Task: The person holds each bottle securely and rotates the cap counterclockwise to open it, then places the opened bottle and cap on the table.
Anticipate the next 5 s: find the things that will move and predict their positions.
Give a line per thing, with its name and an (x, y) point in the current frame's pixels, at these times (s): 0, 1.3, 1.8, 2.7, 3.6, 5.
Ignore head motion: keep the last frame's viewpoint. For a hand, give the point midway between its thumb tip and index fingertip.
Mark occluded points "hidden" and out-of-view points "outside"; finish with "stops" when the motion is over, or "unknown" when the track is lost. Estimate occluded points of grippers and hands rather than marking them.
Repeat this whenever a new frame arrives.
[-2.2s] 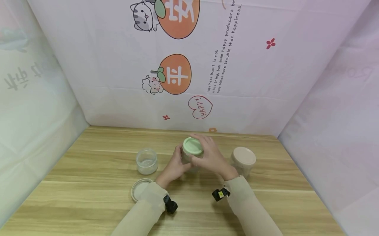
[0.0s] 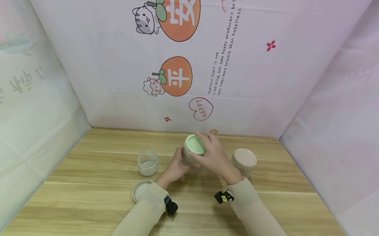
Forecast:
light green jar lid: (195, 145) (205, 165) (204, 175) (197, 193) (192, 194) (191, 192)
right hand: (195, 143) (205, 163) (208, 175) (201, 191) (197, 194) (214, 172)

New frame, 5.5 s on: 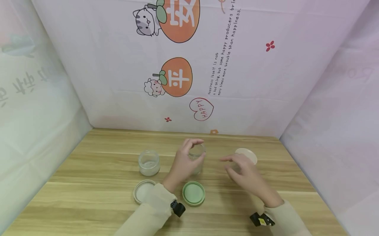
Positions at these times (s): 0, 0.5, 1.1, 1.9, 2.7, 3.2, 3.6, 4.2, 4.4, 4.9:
left hand: (209, 148) (225, 157) (238, 164) (244, 164) stops
right hand: (227, 163) (240, 161) (250, 155) (250, 153) (244, 152) (244, 153) (244, 153) (244, 154) stops

